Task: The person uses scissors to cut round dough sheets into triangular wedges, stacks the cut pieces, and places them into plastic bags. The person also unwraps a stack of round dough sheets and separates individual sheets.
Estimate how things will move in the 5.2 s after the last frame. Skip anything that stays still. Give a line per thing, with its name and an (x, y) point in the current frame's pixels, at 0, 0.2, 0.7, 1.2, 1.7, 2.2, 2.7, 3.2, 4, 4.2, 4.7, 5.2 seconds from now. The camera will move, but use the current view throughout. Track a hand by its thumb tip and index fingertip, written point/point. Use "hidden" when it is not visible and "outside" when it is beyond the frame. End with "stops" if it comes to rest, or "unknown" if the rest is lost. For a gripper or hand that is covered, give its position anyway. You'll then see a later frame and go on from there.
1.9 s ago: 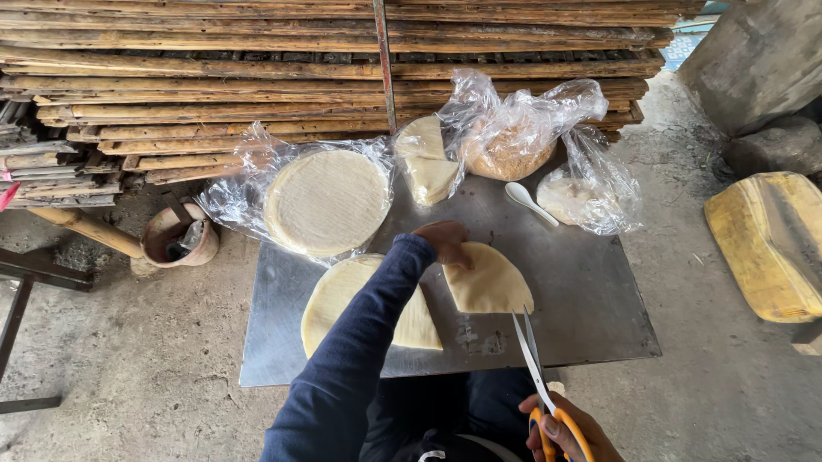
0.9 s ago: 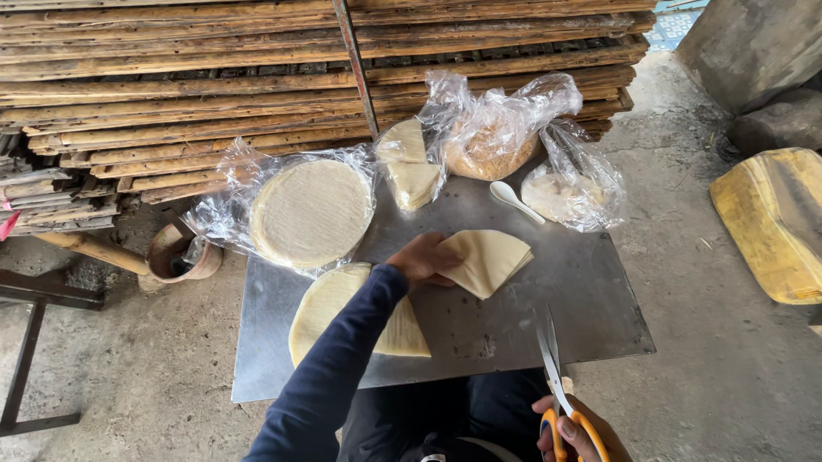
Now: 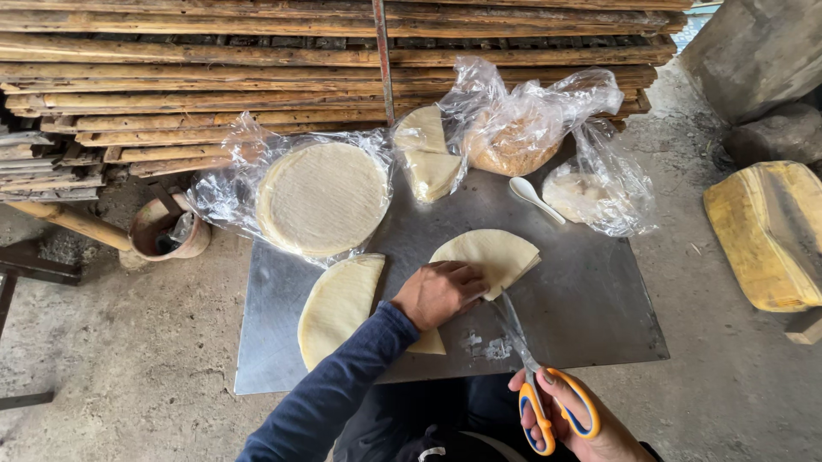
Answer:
orange-handled scissors: (533, 370) (534, 364) (522, 374) (518, 346) (518, 342) (518, 347) (519, 338) (515, 332) (509, 311) (509, 311) (508, 304) (507, 297)
left hand: (472, 299)/(484, 285) (473, 296)/(485, 283) (481, 289)/(483, 275) (482, 298)/(486, 286) (485, 298)/(486, 287) (475, 287)/(478, 273) stops
right hand: (545, 370)/(517, 392) (552, 367)/(518, 386) (526, 386)/(515, 400) (517, 351)/(504, 367) (516, 345)/(509, 367) (507, 350)/(510, 371) (519, 342)/(509, 365) (507, 331)/(509, 356) (506, 311)/(504, 337) (501, 314)/(506, 339) (507, 306)/(503, 331) (495, 299)/(504, 324)

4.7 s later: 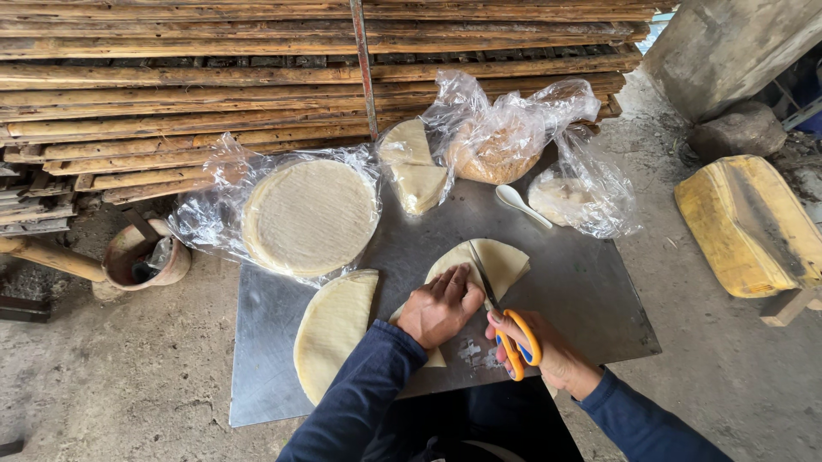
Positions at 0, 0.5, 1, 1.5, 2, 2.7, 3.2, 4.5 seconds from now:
orange-handled scissors: (497, 312) (496, 304) (497, 296) (495, 301) (496, 298) (601, 288) (596, 302) (628, 341)
left hand: (465, 293)/(467, 286) (468, 294)/(466, 289) (465, 293)/(466, 286) (467, 294)/(465, 289) (468, 296)/(467, 288) (436, 256)/(426, 251) (447, 276)/(425, 265) (484, 251)/(472, 221)
right hand: (496, 314)/(493, 339) (484, 308)/(494, 332) (490, 294)/(492, 321) (485, 302)/(493, 320) (488, 299)/(493, 315) (577, 313)/(610, 285) (596, 332)/(606, 289) (504, 245)/(499, 237)

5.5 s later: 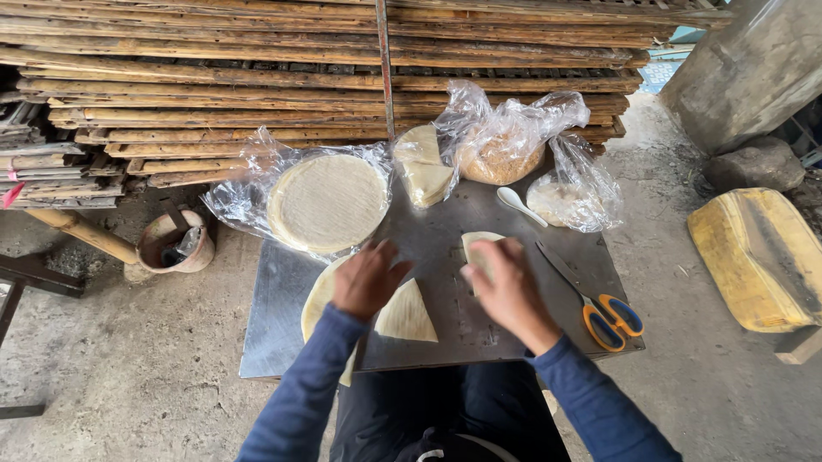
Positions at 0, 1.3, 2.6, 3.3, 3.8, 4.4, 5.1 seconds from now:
fan-shaped stack of dough sheets: (480, 253) (481, 282) (490, 265) (494, 262) (518, 270) (543, 328) (573, 331)
triangular stack of dough wedges: (406, 316) (480, 257) hidden hidden hidden hidden hidden
clear plastic bag of dough wedges: (432, 154) (432, 154) (432, 154) (432, 154) (432, 154) (438, 160) (465, 271)
left hand: (409, 267)/(393, 257) (470, 269)/(459, 256) (490, 267)/(470, 238) (491, 268)/(487, 231) (511, 250)/(509, 211) (464, 187)/(463, 185) (439, 279)/(429, 277)
right hand: (468, 268)/(476, 247) (493, 262)/(496, 252) (498, 261)/(507, 239) (498, 262)/(501, 242) (532, 262)/(519, 252) (561, 317)/(548, 304) (590, 318)/(587, 292)

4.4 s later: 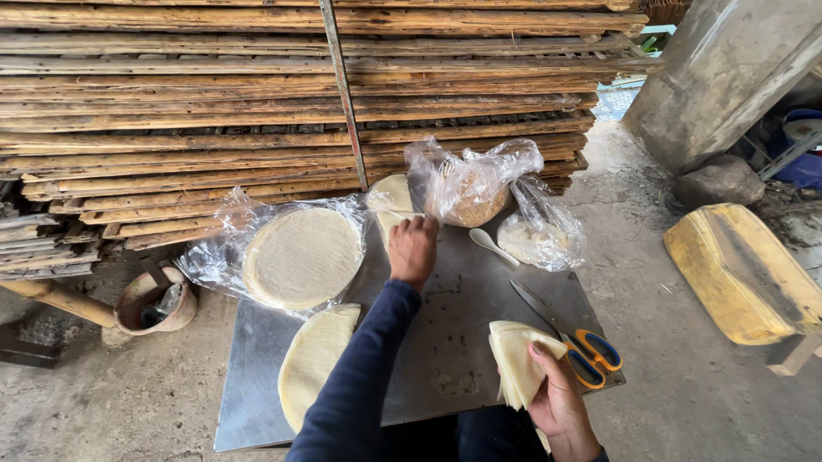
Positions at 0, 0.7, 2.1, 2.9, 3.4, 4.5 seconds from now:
fan-shaped stack of dough sheets: (521, 361) (546, 363) (435, 309) (408, 304) (429, 318) (431, 278)
clear plastic bag of dough wedges: (405, 205) (434, 313) (418, 315) (404, 317) (414, 316) (398, 316)
left hand: (434, 228)/(432, 225) (409, 324)/(403, 322) (507, 357)/(502, 328) (495, 360)/(491, 338) (498, 374)/(493, 342) (497, 364)/(498, 341)
right hand: (536, 348)/(525, 336) (560, 348)/(556, 323) (447, 318)/(441, 285) (435, 304)/(420, 287) (436, 313)/(421, 298) (451, 296)/(448, 269)

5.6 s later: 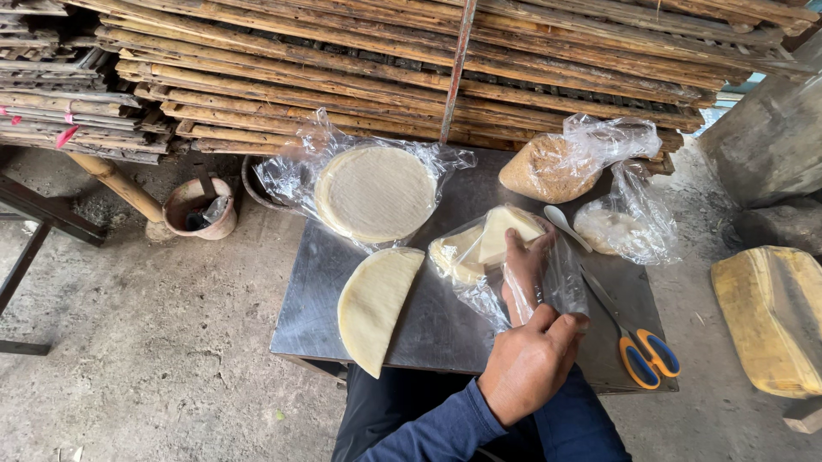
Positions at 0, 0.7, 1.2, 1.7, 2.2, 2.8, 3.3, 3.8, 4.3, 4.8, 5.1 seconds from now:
fan-shaped stack of dough sheets: (509, 235) (518, 236) (518, 236) (512, 230) (514, 228) (500, 199) stops
clear plastic bag of dough wedges: (505, 261) (508, 263) (510, 262) (506, 265) (516, 261) (500, 235) (513, 238) stops
left hand: (574, 343)/(581, 324) (584, 331)/(589, 308) (592, 340)/(601, 317) (605, 361)/(613, 343) (588, 361)/(612, 337) (553, 325)/(577, 303) (383, 293)/(355, 266) (382, 285)/(349, 269) (380, 285)/(354, 260) (378, 287)/(364, 257) (379, 286)/(373, 251)
right hand: (509, 229)/(538, 216) (529, 260)/(562, 240) (500, 249)/(526, 221) (492, 246)/(511, 211) (495, 265)/(512, 210) (481, 229)/(493, 180) (531, 296)/(526, 259) (511, 335)/(508, 303) (416, 294)/(419, 262) (400, 264)/(410, 248) (395, 269)/(402, 251)

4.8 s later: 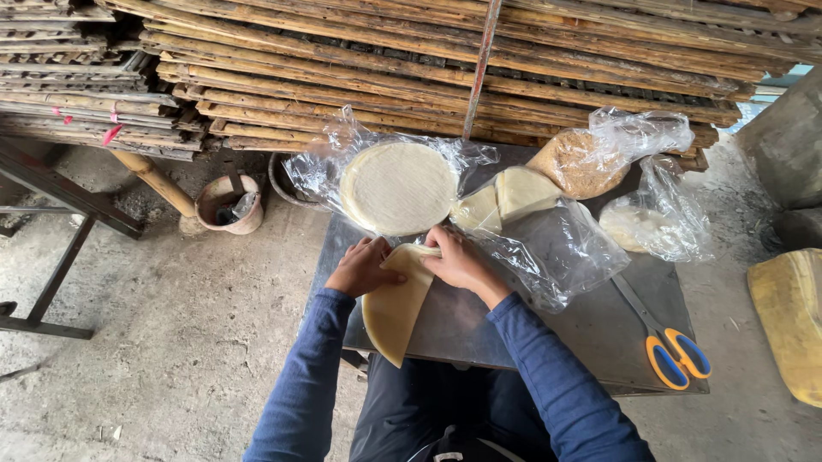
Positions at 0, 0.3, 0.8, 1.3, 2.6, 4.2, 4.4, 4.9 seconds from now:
orange-handled scissors: (656, 334) (656, 334) (656, 334) (656, 334) (656, 334) (543, 442) (527, 437) (507, 412)
half-round stack of dough sheets: (397, 299) (398, 299) (405, 301) (454, 299) (478, 319) stops
left hand: (402, 281)/(388, 252) (403, 280)/(397, 246) (414, 276)/(414, 264) (436, 312)/(439, 293) (429, 338)/(425, 320) (480, 389)/(458, 346) (480, 389)/(459, 341) (464, 380)/(455, 355)
right hand: (423, 259)/(433, 243) (419, 263)/(425, 246) (426, 279)/(423, 250) (484, 288)/(487, 283) (482, 366)/(484, 320) (554, 456)/(537, 446) outside/(520, 443) (526, 441)/(507, 424)

